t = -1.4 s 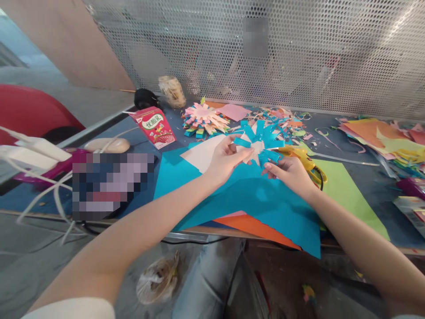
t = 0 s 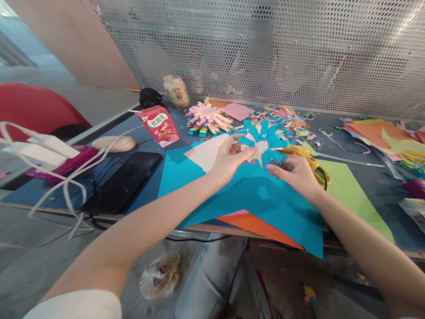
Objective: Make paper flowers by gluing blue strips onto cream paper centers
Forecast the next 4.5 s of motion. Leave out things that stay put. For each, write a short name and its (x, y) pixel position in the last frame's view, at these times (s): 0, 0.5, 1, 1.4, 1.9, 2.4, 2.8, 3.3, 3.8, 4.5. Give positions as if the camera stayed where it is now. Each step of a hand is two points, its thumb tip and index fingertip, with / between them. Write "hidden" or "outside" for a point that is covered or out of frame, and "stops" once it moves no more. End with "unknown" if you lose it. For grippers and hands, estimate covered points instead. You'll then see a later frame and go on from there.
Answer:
blue and cream paper flower: (262, 146) (167, 140) (212, 138) (256, 140) (260, 144) (263, 149) (265, 150) (263, 152) (266, 163) (262, 170)
left hand: (259, 149)/(248, 139) (164, 144)/(148, 140) (216, 138)/(198, 127) (254, 145)/(238, 132) (257, 151)/(239, 135) (262, 155)/(244, 137) (263, 158)/(246, 139) (257, 160)/(247, 151) (264, 186)/(262, 162) (258, 154)/(260, 154)
right hand: (265, 165)/(272, 174) (269, 161)/(266, 172) (267, 165)/(264, 171) (270, 161)/(268, 161) (273, 158)/(271, 166) (273, 156)/(274, 167) (274, 157)/(275, 167) (295, 142)/(278, 157) (272, 161)/(277, 163) (269, 169)/(272, 170)

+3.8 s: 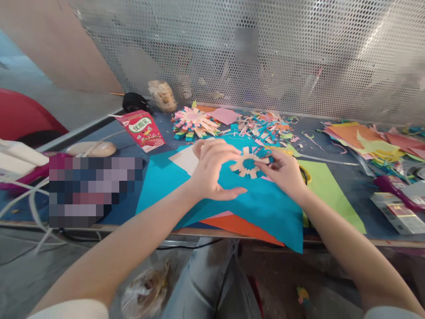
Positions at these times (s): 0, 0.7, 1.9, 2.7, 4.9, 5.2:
blue and cream paper flower: (248, 164) (244, 171) (244, 174) (250, 155) (254, 155) (246, 168)
left hand: (246, 187)/(242, 163) (239, 156)/(242, 156) (240, 155)/(236, 143) (246, 160)/(244, 155) unknown
right hand: (254, 163)/(259, 164) (251, 170)/(255, 171) (250, 172)/(254, 173) (262, 167)/(257, 170) (261, 157)/(265, 158) (251, 168)/(259, 166)

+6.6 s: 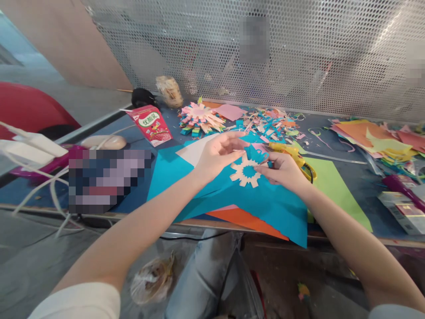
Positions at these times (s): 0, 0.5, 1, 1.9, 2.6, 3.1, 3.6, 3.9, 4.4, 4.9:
blue and cream paper flower: (248, 171) (247, 173) (248, 174) (279, 135) (270, 141) (254, 173) (252, 179) stops
cream paper sheet: (193, 152) (193, 152) (193, 152) (211, 148) (208, 153) (206, 156) (210, 160) (210, 160) (209, 159) (206, 157)
left hand: (245, 153)/(245, 135) (245, 150)/(244, 134) (245, 152)/(244, 136) (230, 157)/(226, 149) (214, 147)/(215, 138) (188, 153)/(188, 147) (185, 153)/(190, 143) (187, 150)/(193, 141) (191, 149)/(192, 144) unknown
right hand: (252, 170)/(260, 169) (250, 173)/(259, 172) (251, 173)/(259, 172) (286, 135)/(291, 138) (278, 142)/(280, 145) (263, 176)/(260, 167) (263, 166)/(258, 165) (238, 177)/(230, 168) (205, 184)/(200, 165) (208, 181)/(207, 168)

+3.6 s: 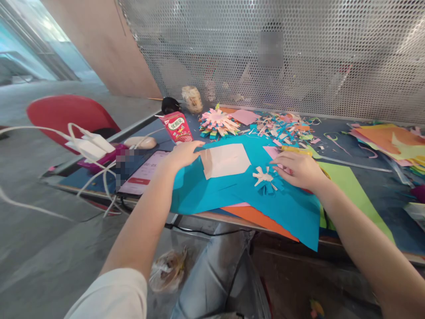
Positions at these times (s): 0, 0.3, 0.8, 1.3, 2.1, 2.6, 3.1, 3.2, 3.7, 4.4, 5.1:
red and yellow handled scissors: (298, 169) (298, 169) (298, 169) (298, 169) (298, 169) (298, 169) (299, 170) (299, 171) (296, 165) (275, 180) (272, 181)
cream paper sheet: (226, 160) (226, 160) (226, 159) (226, 157) (220, 163) (229, 169) stops
small blue paper sheet: hidden hidden hidden hidden (193, 104) (218, 122) (222, 126) (222, 127) (228, 147) hidden hidden
right hand: (276, 168)/(270, 167) (251, 177)/(244, 169) (221, 182)/(217, 165) (224, 180)/(222, 168) (233, 172)/(231, 168) (303, 174)/(309, 176) unknown

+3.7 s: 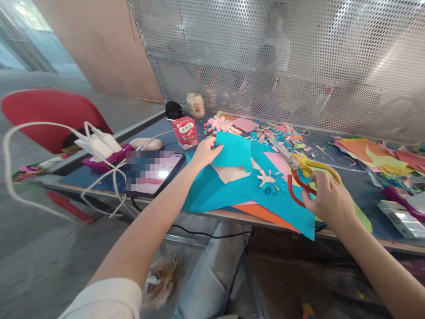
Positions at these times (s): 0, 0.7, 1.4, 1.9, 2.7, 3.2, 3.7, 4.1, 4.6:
red and yellow handled scissors: (296, 168) (280, 180) (278, 181) (279, 181) (279, 179) (291, 173) (290, 169) (275, 147) (288, 151)
small blue paper sheet: (232, 152) hidden hidden hidden hidden (231, 159) (230, 158) (228, 147) (255, 128)
left hand: (222, 145)/(220, 146) (246, 168)/(247, 167) (247, 165)/(255, 157) (250, 163)/(252, 143) (255, 168)/(243, 134) (288, 273)/(313, 272) (229, 160)/(222, 147) (224, 146)/(221, 135) (252, 135)/(249, 135)
right hand: (306, 186)/(307, 179) (287, 192)/(298, 185) (284, 193)/(297, 184) (287, 194)/(298, 191) (285, 194)/(299, 195) (295, 184)/(310, 187) (289, 179)/(303, 181) (271, 154)/(282, 154) (281, 150)/(292, 153)

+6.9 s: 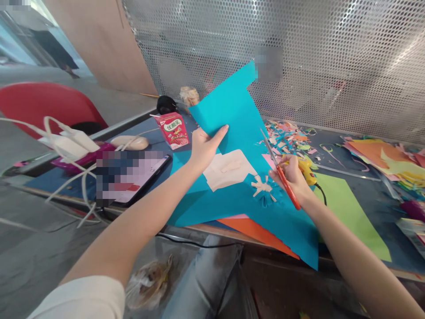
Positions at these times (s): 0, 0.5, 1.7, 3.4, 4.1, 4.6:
small blue paper sheet: (229, 112) (231, 114) (235, 119) (245, 134) (251, 141) (222, 110)
left hand: (228, 127)/(216, 142) (231, 128)/(219, 142) (234, 132)/(217, 144) (242, 145)/(232, 149) (248, 152)/(246, 149) (215, 116)/(211, 113)

